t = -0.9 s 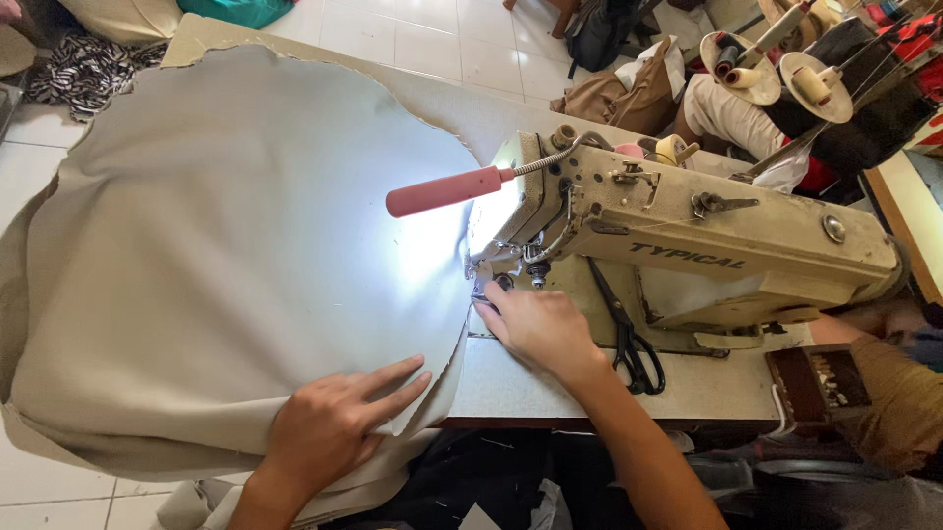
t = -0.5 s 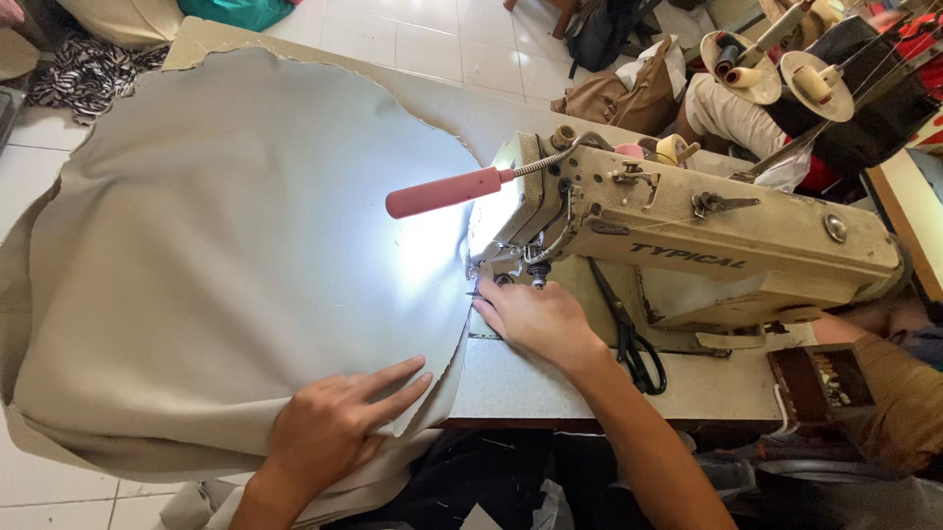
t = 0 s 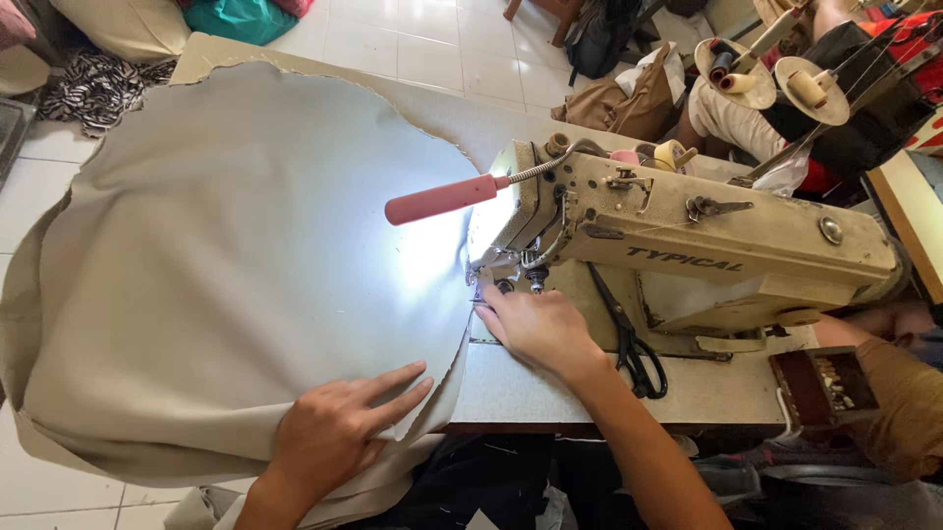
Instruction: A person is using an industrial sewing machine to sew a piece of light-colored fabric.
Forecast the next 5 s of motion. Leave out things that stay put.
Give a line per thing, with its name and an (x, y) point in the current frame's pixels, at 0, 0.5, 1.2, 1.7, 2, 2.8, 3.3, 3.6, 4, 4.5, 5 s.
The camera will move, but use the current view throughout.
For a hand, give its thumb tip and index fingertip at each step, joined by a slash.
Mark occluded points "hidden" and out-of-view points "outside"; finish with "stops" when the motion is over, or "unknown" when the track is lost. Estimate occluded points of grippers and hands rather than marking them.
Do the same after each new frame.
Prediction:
light gray fabric piece: (240, 275) (242, 275) (244, 273) (242, 275) (241, 275) (243, 273) (249, 276) (264, 274) (267, 273) (276, 279) (282, 280)
yellow thread snips: (480, 302) (484, 295) (487, 295) (488, 298) (484, 292) (477, 292) (516, 302) (549, 317) stops
left hand: (373, 433)/(427, 385) (366, 432)/(426, 385) (366, 432)/(427, 385) (367, 434)/(427, 384) (363, 431)/(426, 386) (369, 436)/(428, 384) (391, 416)/(433, 380) (423, 404)/(460, 367) (426, 427)/(458, 383) (431, 413)/(465, 384) (454, 437)/(468, 391)
right hand: (481, 311)/(488, 286) (484, 299)/(490, 279) (488, 305)/(495, 291) (487, 305)/(490, 294) (482, 300)/(483, 287) (480, 301)/(488, 277) (511, 320)/(522, 287) (430, 437)/(444, 393) (446, 437)/(450, 417) (471, 382)/(468, 352) (468, 385)/(463, 372)

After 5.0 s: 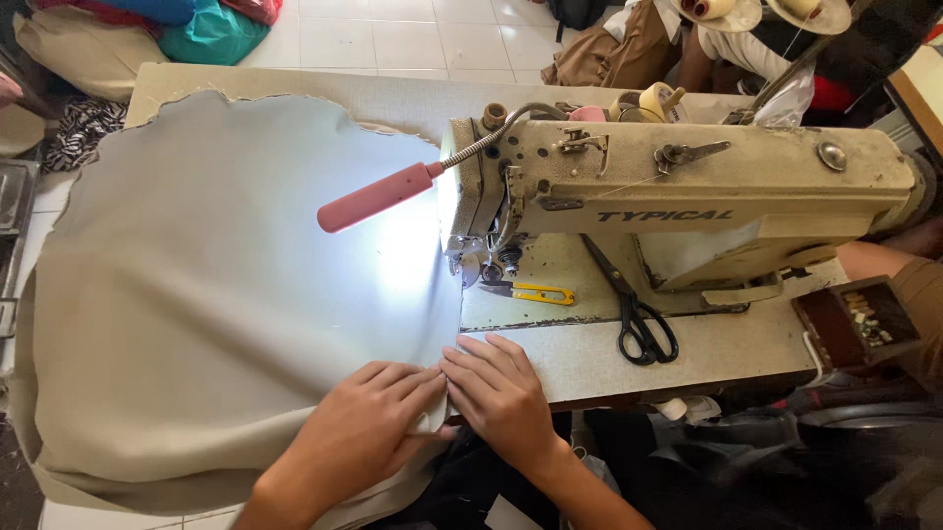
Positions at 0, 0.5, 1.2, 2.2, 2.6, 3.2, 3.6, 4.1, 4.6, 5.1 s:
left hand: (438, 432)/(447, 384) (458, 361)/(446, 332) (461, 350)/(448, 326) (454, 367)/(459, 339) (461, 373)/(455, 345) (458, 372)/(454, 342) (462, 371)/(457, 336) (461, 358)/(464, 323) (464, 343)/(463, 311) (463, 333)/(462, 305)
right hand: (447, 377)/(441, 365) (445, 388)/(446, 391) (448, 380)/(451, 383) (459, 355)/(452, 353) (460, 362)/(457, 350) (461, 365)/(455, 352) (460, 357)/(455, 348) (462, 345)/(457, 338) (466, 336)/(459, 326) (468, 330)/(458, 319)

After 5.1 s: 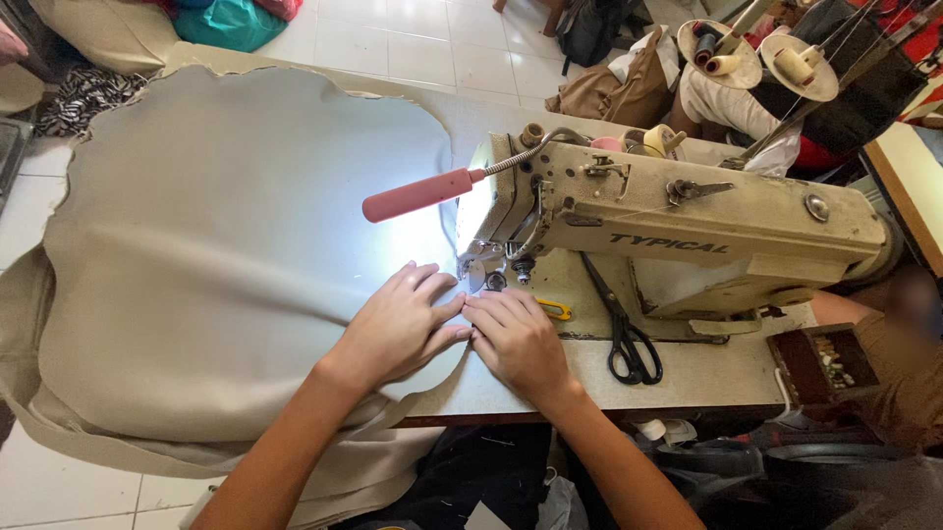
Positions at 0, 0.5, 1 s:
light gray fabric piece: (245, 259) (246, 256) (319, 229)
right hand: (472, 327)/(463, 316) (494, 326)/(489, 316) (924, 200)/(859, 182)

